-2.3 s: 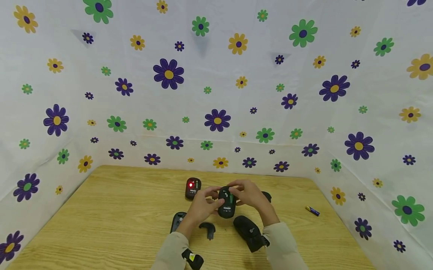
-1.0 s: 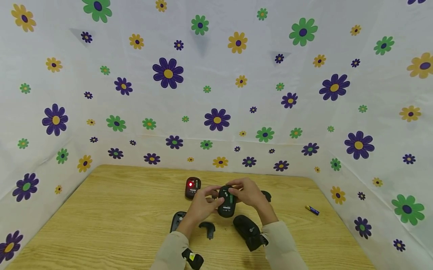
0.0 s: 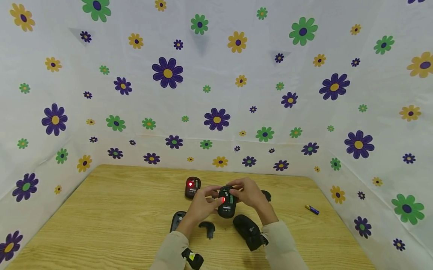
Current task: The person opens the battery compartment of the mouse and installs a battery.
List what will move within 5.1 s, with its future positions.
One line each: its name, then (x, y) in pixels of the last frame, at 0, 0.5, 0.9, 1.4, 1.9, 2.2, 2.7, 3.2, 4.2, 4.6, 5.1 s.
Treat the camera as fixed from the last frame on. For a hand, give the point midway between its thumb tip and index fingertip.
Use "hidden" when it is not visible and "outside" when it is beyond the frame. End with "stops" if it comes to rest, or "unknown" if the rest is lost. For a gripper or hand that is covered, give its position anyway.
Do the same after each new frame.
black wireless mouse: (227, 202) (227, 202) (229, 203) (239, 196) (243, 192) (243, 193) (244, 193) stops
green battery: (231, 198) (232, 199) (233, 200) (242, 192) (246, 187) (246, 189) (247, 189) stops
left hand: (224, 191) (225, 192) (227, 192) (236, 187) (240, 183) (240, 184) (240, 184) (242, 184) (240, 181) (240, 185) (242, 200)
right hand: (229, 188) (230, 188) (231, 189) (240, 185) (247, 184) (247, 185) (247, 185) (248, 185) (253, 185) (253, 188) (253, 199)

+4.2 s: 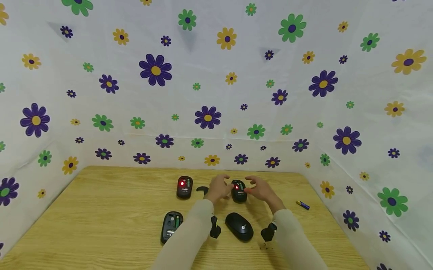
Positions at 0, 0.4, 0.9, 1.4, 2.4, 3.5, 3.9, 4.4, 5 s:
black wireless mouse: (239, 227) (239, 227) (239, 227) (239, 227) (239, 227) (236, 221) (232, 215) (228, 211) (225, 204)
left hand: (232, 179) (232, 183) (234, 198) (237, 210) (237, 222) (237, 218) (232, 212) (228, 208) (223, 198)
right hand: (245, 182) (245, 186) (245, 197) (244, 205) (242, 215) (239, 208) (234, 203) (232, 200) (232, 196)

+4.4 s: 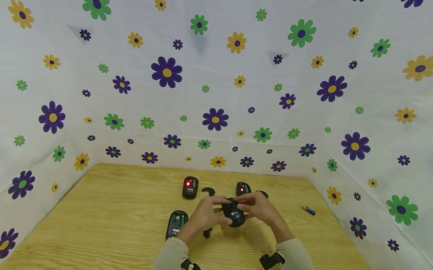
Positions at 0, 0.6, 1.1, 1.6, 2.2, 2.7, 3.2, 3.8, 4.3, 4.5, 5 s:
black wireless mouse: (233, 212) (230, 205) (228, 204) (226, 203) (225, 206) (226, 211) stops
left hand: (233, 209) (229, 199) (226, 198) (224, 195) (226, 200) stops
right hand: (237, 201) (237, 198) (233, 201) (231, 200) (231, 200) (234, 201) (231, 199) (228, 198) stops

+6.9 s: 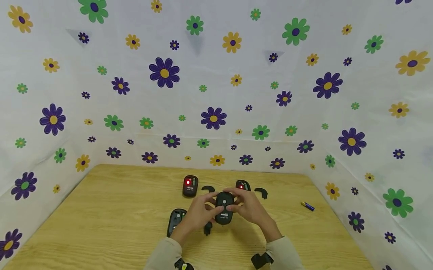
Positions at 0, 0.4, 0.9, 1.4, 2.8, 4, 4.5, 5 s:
black curved battery cover: (228, 197) (228, 197) (228, 198) (228, 199) (229, 195) (231, 192) (234, 192) (242, 196)
right hand: (226, 197) (226, 198) (226, 199) (226, 199) (229, 194) (232, 191) (233, 191) (241, 193)

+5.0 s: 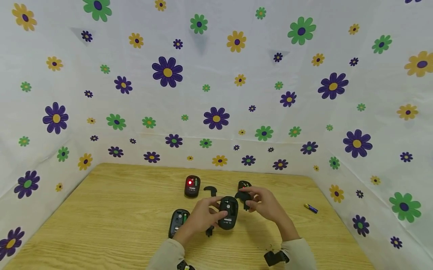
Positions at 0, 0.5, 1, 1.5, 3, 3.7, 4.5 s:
black curved battery cover: (244, 197) (258, 205) (265, 214) (271, 220) (274, 226) stops
right hand: (244, 195) (256, 203) (263, 212) (268, 218) (270, 222) (270, 223) (282, 205)

